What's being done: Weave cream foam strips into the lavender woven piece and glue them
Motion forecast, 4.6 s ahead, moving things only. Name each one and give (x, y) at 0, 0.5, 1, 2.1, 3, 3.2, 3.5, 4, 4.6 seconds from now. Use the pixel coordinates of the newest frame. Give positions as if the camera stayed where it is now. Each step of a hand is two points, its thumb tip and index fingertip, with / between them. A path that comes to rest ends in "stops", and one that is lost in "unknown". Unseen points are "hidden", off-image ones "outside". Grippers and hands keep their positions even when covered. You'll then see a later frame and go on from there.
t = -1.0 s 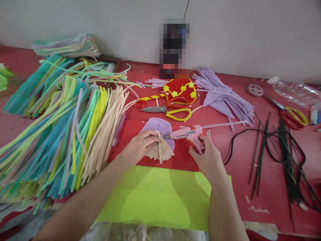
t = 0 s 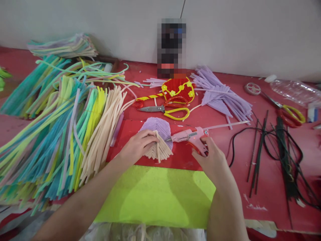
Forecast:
pink hot glue gun: (194, 136) (195, 138) (197, 139) (198, 140) (232, 130) (227, 130) stops
left hand: (156, 142)/(159, 143) (156, 142)/(159, 143) (157, 142)/(160, 144) (156, 142)/(159, 143) (155, 142)/(160, 142) (155, 142)/(160, 143) (152, 141)/(160, 140) (152, 141)/(156, 133) (152, 141)/(156, 134)
right hand: (194, 150)/(197, 144) (196, 151)/(200, 146) (199, 154)/(202, 147) (200, 155)/(203, 149) (224, 132)/(234, 138) (235, 131)/(232, 138) (161, 152)/(166, 157) (171, 154)/(169, 154) (175, 149)/(167, 145)

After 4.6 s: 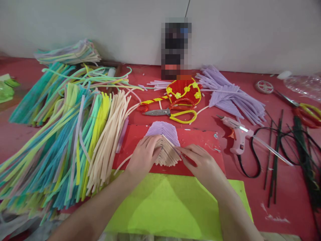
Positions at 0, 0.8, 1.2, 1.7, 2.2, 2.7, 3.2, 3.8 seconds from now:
left hand: (159, 146)/(163, 139) (159, 147)/(166, 139) (159, 147)/(166, 140) (160, 148)/(169, 144) (161, 148)/(169, 145) (160, 147)/(168, 142) (160, 147)/(167, 140) (159, 149)/(169, 145)
right hand: (184, 155)/(175, 151) (184, 156)/(174, 151) (184, 156)/(174, 152) (184, 157)/(176, 153) (184, 156)/(178, 154) (183, 155)/(181, 158) (182, 156)/(178, 153) (181, 156)/(172, 149)

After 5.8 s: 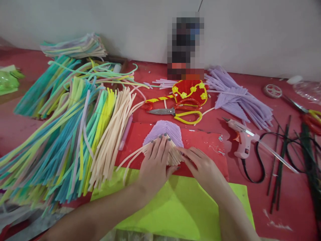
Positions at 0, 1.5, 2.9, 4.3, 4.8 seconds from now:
left hand: (177, 164)/(169, 141) (175, 163)/(172, 145) (175, 164)/(175, 147) (177, 169)/(177, 149) (178, 177)/(178, 155)
right hand: (183, 156)/(175, 149) (185, 157)/(176, 147) (190, 162)/(180, 154) (189, 155)/(185, 157) (190, 155)/(185, 157)

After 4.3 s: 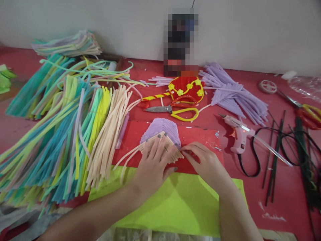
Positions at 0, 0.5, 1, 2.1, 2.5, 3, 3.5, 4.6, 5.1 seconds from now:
lavender and cream woven piece: (162, 139) (161, 139) (162, 138) (161, 138) (161, 139) (161, 139) (161, 138) (161, 138) (173, 139)
left hand: (174, 165)/(174, 146) (175, 173)/(175, 151) (173, 173)/(174, 152) (172, 172)/(174, 152) (172, 172)/(174, 153) (172, 172)/(174, 153) (171, 170)/(169, 150) (187, 186)/(189, 174) (187, 190)/(192, 180)
right hand: (186, 152)/(181, 154) (186, 152)/(182, 154) (185, 152)/(181, 154) (186, 151)/(181, 153) (190, 147)/(177, 141) (196, 143)/(189, 138) (179, 139)/(178, 140) (156, 120)/(159, 120) (179, 119)/(185, 115)

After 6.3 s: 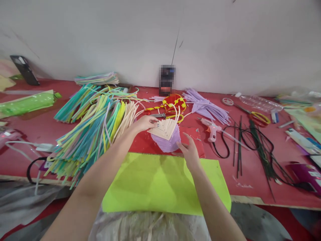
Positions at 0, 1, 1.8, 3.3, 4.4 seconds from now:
single cream strip: hidden hidden (131, 124) (174, 129) (172, 133)
left hand: (157, 126)/(159, 123) (167, 146)/(164, 133) (163, 145)/(161, 130) (158, 130)/(157, 130) (164, 136)/(160, 137)
right hand: (176, 142)/(183, 133) (167, 141)/(164, 130) (130, 122)/(133, 125) (173, 130)/(172, 132) (166, 134)/(167, 138)

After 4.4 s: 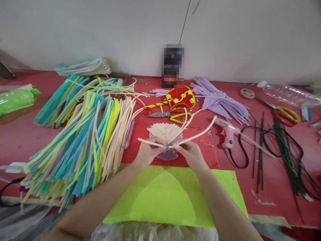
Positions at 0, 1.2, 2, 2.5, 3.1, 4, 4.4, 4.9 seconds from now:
single cream strip: (181, 143) (178, 138) (173, 136) (177, 137) (177, 137) (178, 138) (181, 140) (170, 143)
left hand: (170, 148)/(165, 147) (170, 149)/(168, 150) (169, 148)/(164, 150) (166, 145)/(163, 146) (161, 138)/(157, 139) (152, 133)/(149, 135) (149, 132)/(146, 133) (167, 145)/(167, 144)
right hand: (173, 145)/(174, 148) (171, 148)/(171, 149) (170, 148)/(169, 152) (170, 147)/(170, 153) (170, 147)/(171, 154) (167, 148)/(170, 155) (166, 151)/(168, 156) (171, 154)/(175, 162)

